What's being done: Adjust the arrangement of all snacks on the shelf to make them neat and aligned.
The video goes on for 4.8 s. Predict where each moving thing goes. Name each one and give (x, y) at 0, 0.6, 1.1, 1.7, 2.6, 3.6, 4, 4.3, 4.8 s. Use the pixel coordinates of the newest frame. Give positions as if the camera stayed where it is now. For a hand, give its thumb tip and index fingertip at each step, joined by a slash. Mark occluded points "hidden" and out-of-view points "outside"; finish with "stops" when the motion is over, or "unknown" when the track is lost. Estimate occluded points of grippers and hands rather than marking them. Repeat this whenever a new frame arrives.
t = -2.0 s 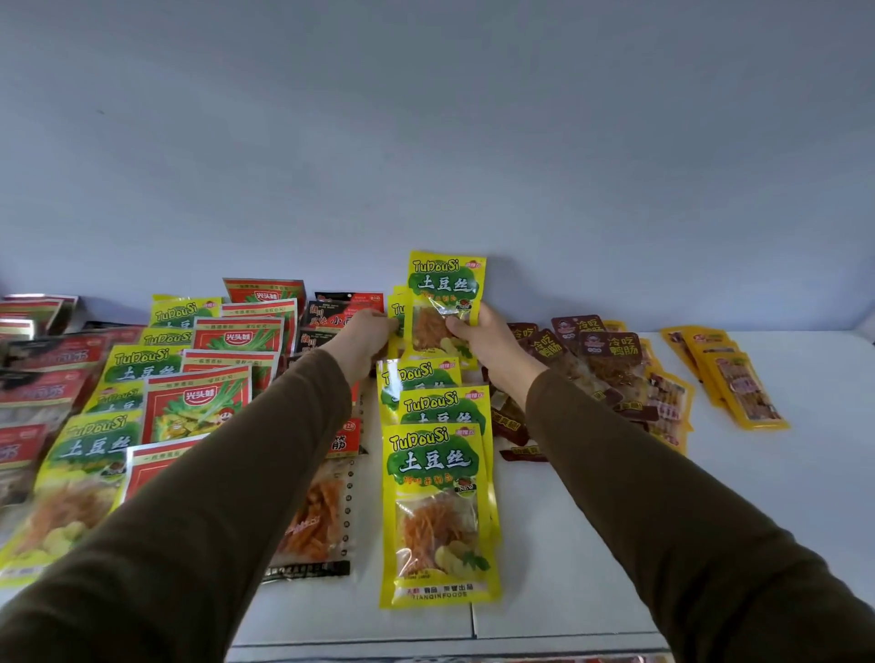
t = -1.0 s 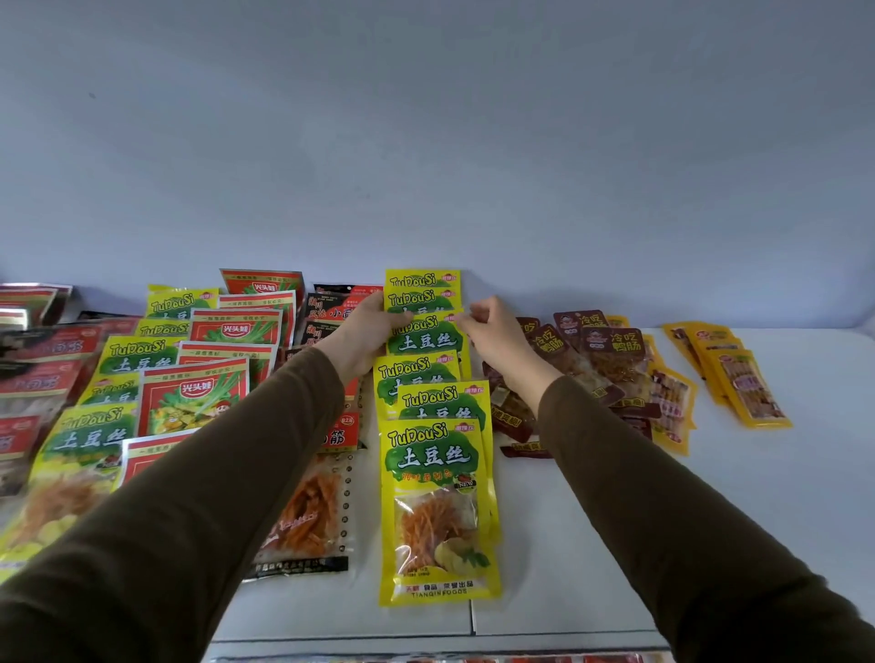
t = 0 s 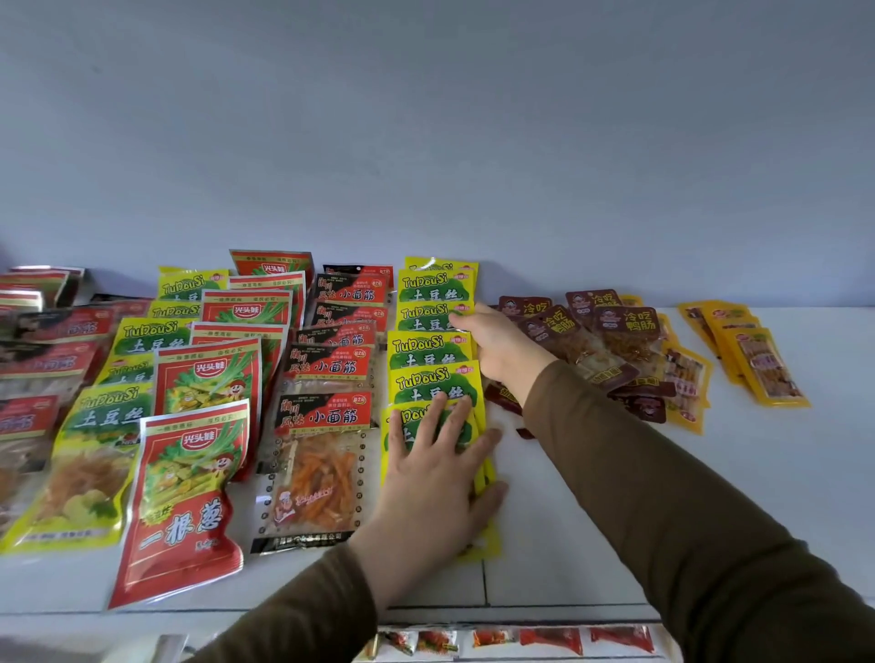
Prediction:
stack of yellow potato-shred packets: (436, 437) (420, 435) (420, 439) (416, 456) stops
maroon duck-snack packets: (506, 396) (506, 396) (506, 396) (506, 396) (550, 384) (559, 418) (555, 424) (557, 435) (550, 450)
bunch of maroon duck-snack packets: (558, 335) (558, 335) (558, 335) (558, 335) (583, 331) (564, 329) (557, 330) (548, 332) (539, 333)
left hand: (504, 481)/(496, 426) (479, 491)/(473, 413) (461, 525)/(451, 438) (507, 474)/(489, 395) (526, 408)/(505, 335) (580, 399)/(538, 356) (580, 392)/(546, 345) (589, 405)/(558, 357) (587, 413)/(527, 361)
right hand: (447, 324)/(445, 310) (461, 308)/(462, 297) (453, 386)/(475, 350) (539, 362)/(533, 325) (564, 378)/(551, 343) (555, 327)/(548, 308) (559, 320)/(552, 300) (562, 321)/(549, 311) (543, 326)/(535, 329)

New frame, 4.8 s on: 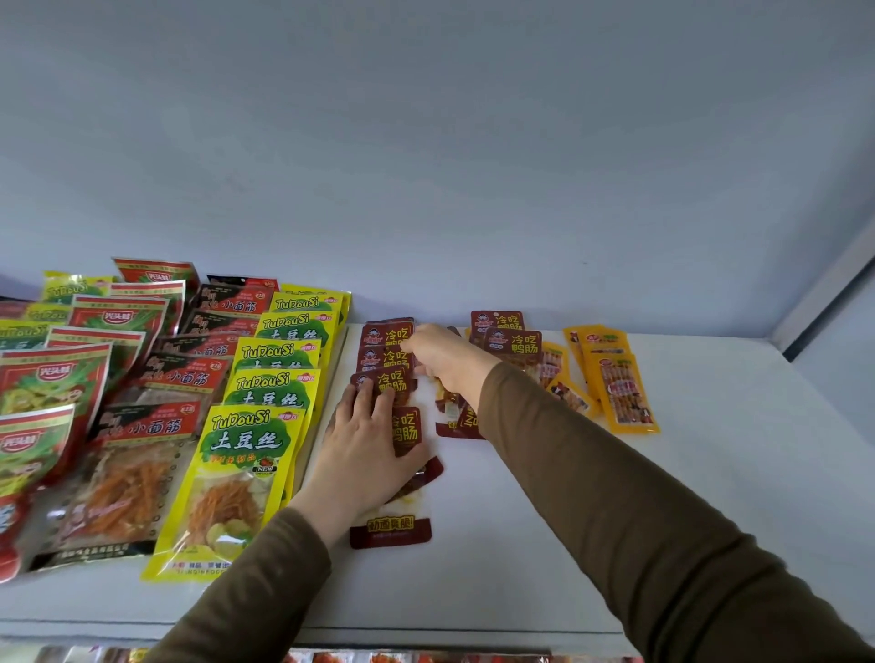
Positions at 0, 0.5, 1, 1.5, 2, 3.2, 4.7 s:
maroon duck-snack packets: (392, 468) (390, 469) (381, 464) (377, 458) (359, 451) (348, 457) (345, 459)
bunch of maroon duck-snack packets: (387, 350) (385, 352) (382, 334) (389, 339) (380, 341) (373, 352) (366, 359)
pair of maroon duck-snack packets: (513, 350) (513, 350) (513, 350) (513, 350) (513, 350) (513, 350) (513, 371)
left hand: (431, 431)/(388, 377) (430, 434)/(389, 380) (424, 432)/(396, 372) (424, 463)/(409, 402) (398, 450)/(397, 393) (385, 476)/(369, 416) (491, 389)/(482, 346)
right hand: (408, 343)/(408, 346) (410, 330)/(408, 333) (391, 323)/(399, 326) (408, 333)/(404, 327) (404, 338)/(392, 333) (396, 392)/(392, 371) (561, 345)/(553, 326)

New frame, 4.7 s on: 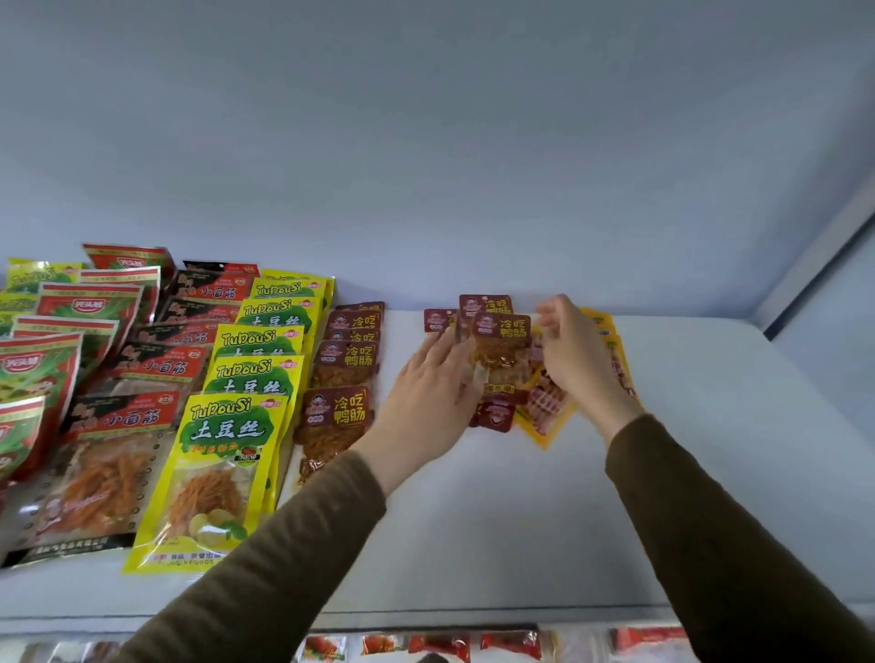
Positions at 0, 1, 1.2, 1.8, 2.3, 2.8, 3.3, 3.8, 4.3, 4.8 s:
pair of maroon duck-snack packets: (500, 354) (456, 382) (459, 392) (456, 397) (469, 411) (454, 416) (460, 402) (477, 377) (481, 381) (455, 394)
maroon duck-snack packet: (492, 403) (458, 442) (457, 461) (449, 471) (451, 505) (451, 505) (448, 492) (434, 470) (402, 419) (462, 476)
bunch of small orange snack packets: (539, 349) (525, 332) (540, 340) stops
small orange snack packet: (545, 406) (583, 414) (592, 397) stops
left hand: (479, 372)/(469, 329) (476, 406)/(468, 362) (480, 414)/(468, 373) (465, 412)/(406, 341) (445, 414)/(415, 342) (456, 425)/(414, 348) (479, 491)/(431, 391) (449, 473)/(432, 450) (368, 391)/(369, 361) (462, 434)/(447, 377)
right hand: (548, 327)/(540, 309) (512, 351)/(505, 336) (461, 341)/(475, 316) (454, 349)/(471, 312) (469, 357)/(484, 381) (469, 347)/(480, 389) (479, 366)/(481, 364) (499, 341)/(503, 335) (501, 341)/(501, 340) (470, 373)/(473, 366)

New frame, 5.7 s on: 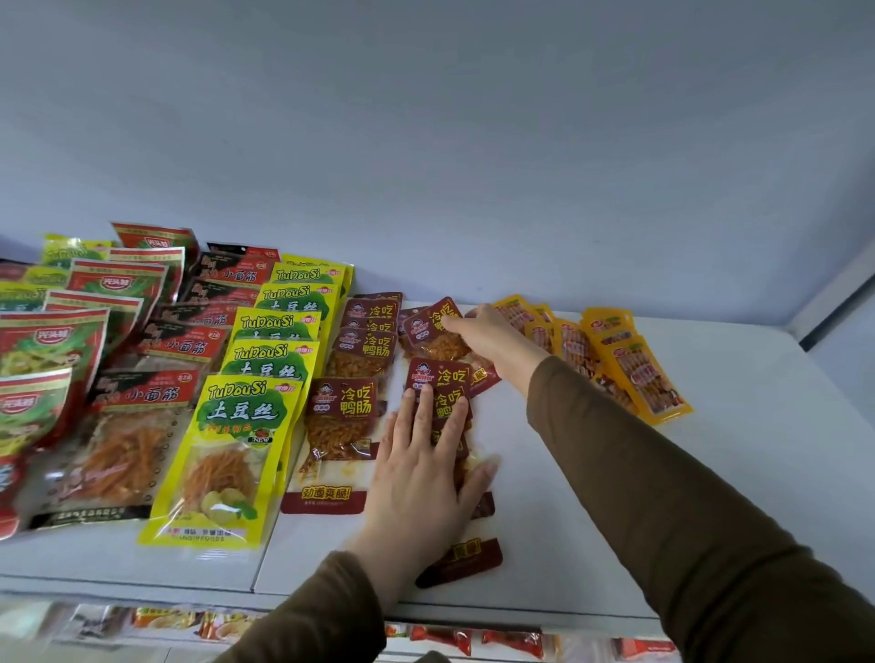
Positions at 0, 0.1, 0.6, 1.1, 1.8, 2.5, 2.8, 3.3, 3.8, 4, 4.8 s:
pair of maroon duck-snack packets: (440, 406) (439, 406) (437, 389) (440, 375) (440, 375) (440, 375) (440, 375) (436, 373) (426, 366) stops
maroon duck-snack packet: (451, 492) (451, 491) (448, 464) (439, 459) (439, 459) (439, 459) (439, 459) (434, 452) (420, 434) stops
bunch of maroon duck-snack packets: (440, 335) (440, 333) (447, 308) (445, 307) (451, 298) (453, 292) (445, 296) (444, 304) (429, 307) (431, 314) (424, 314)
left hand: (496, 456)/(462, 388) (496, 456)/(462, 388) (494, 427)/(462, 368) (470, 378)/(451, 337) (423, 307)/(420, 309) (429, 287)/(429, 290) (428, 283)/(414, 281) (503, 475)/(483, 399) (464, 461)/(477, 397) (478, 460)/(463, 389) (468, 455)/(455, 393)
right hand: (437, 313)/(454, 331) (431, 314)/(444, 336) (449, 301)/(450, 299) (463, 308)/(466, 300) (477, 298)/(473, 299) (465, 312)/(468, 320) (453, 311)/(466, 299) (451, 316)/(453, 306) (446, 312)/(441, 303) (461, 317)/(454, 299) (450, 304)/(448, 288)

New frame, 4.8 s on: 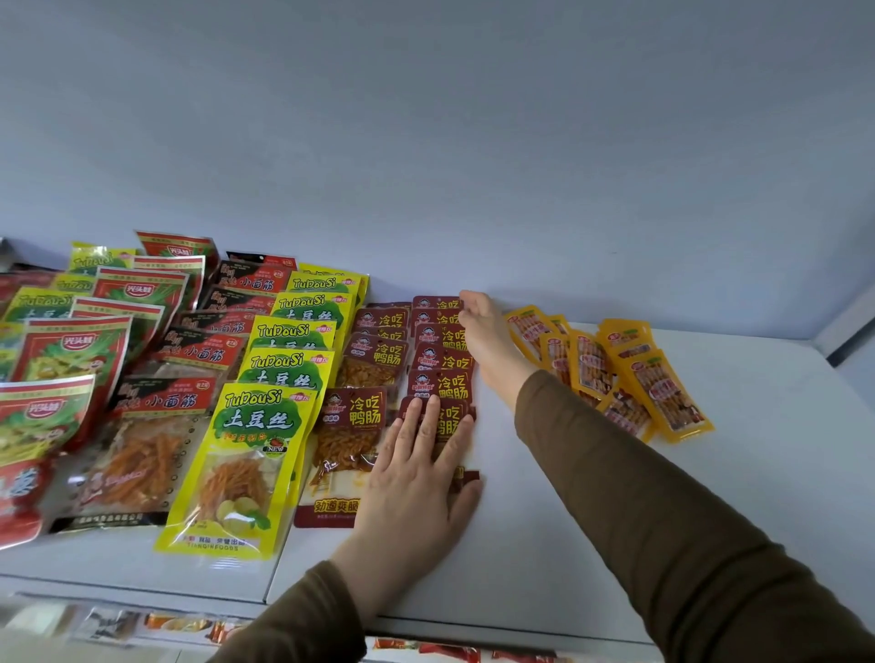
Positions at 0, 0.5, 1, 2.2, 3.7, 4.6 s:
maroon duck-snack packet: (432, 451) (430, 452) (433, 457) (426, 468) (614, 480) (614, 480)
bunch of small orange snack packets: (566, 353) (566, 353) (566, 353) (566, 353) (568, 349) (544, 382)
small orange snack packet: (625, 414) (625, 414) (625, 414) (625, 414) (712, 444) (830, 502)
left hand: (482, 470)/(469, 406) (482, 472)/(469, 407) (488, 472)/(477, 405) (400, 470)/(372, 414) (612, 376)/(594, 338) (550, 355)/(515, 327)
right hand: (465, 314)/(463, 298) (467, 321)/(476, 306) (468, 300)/(476, 284) (435, 468)/(443, 410) (624, 362)/(602, 335) (578, 366)/(587, 333)

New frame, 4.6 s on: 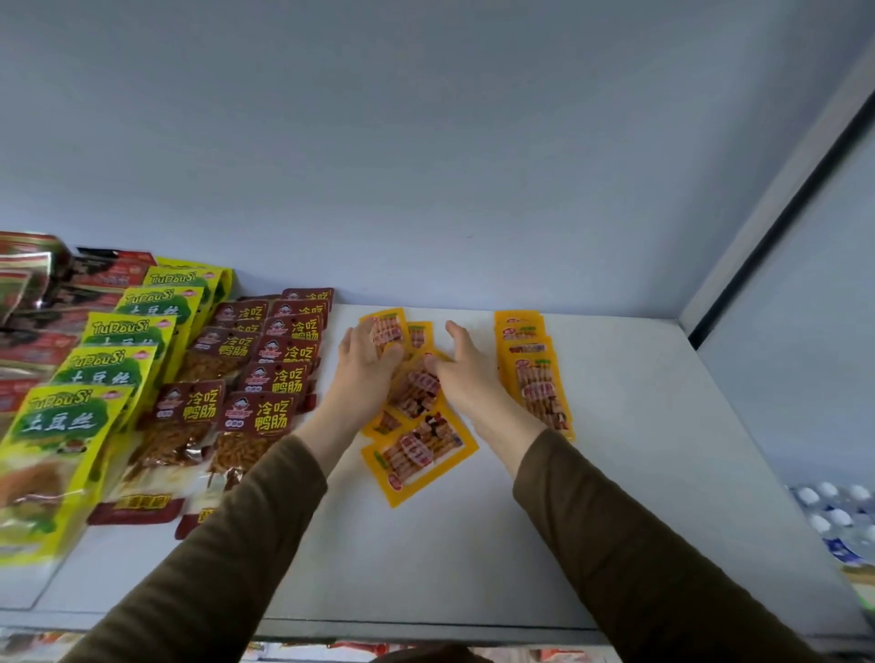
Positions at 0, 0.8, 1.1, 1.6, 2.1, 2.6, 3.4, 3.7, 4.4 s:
bunch of small orange snack packets: (405, 369) (408, 364) (406, 364) (406, 370) (411, 355) (393, 342) (375, 326) (378, 338) (366, 351)
small orange snack packet: (420, 452) (420, 452) (420, 452) (420, 452) (420, 452) (403, 416) (366, 403) (398, 441) (398, 441)
left hand: (394, 341)/(370, 315) (394, 318)/(396, 324) (380, 318)/(364, 312) (400, 335)/(397, 322) (472, 510)/(451, 398) (435, 430)/(410, 360) (370, 363)/(319, 310) (361, 320)/(358, 323) (350, 317)/(356, 319)
right hand: (428, 351)/(446, 318) (415, 313)/(436, 304) (411, 311)/(423, 280) (413, 315)/(429, 293) (417, 323)/(419, 321) (399, 314)/(394, 313) (377, 324)/(385, 306) (376, 322)/(384, 298) (359, 342)/(370, 294)

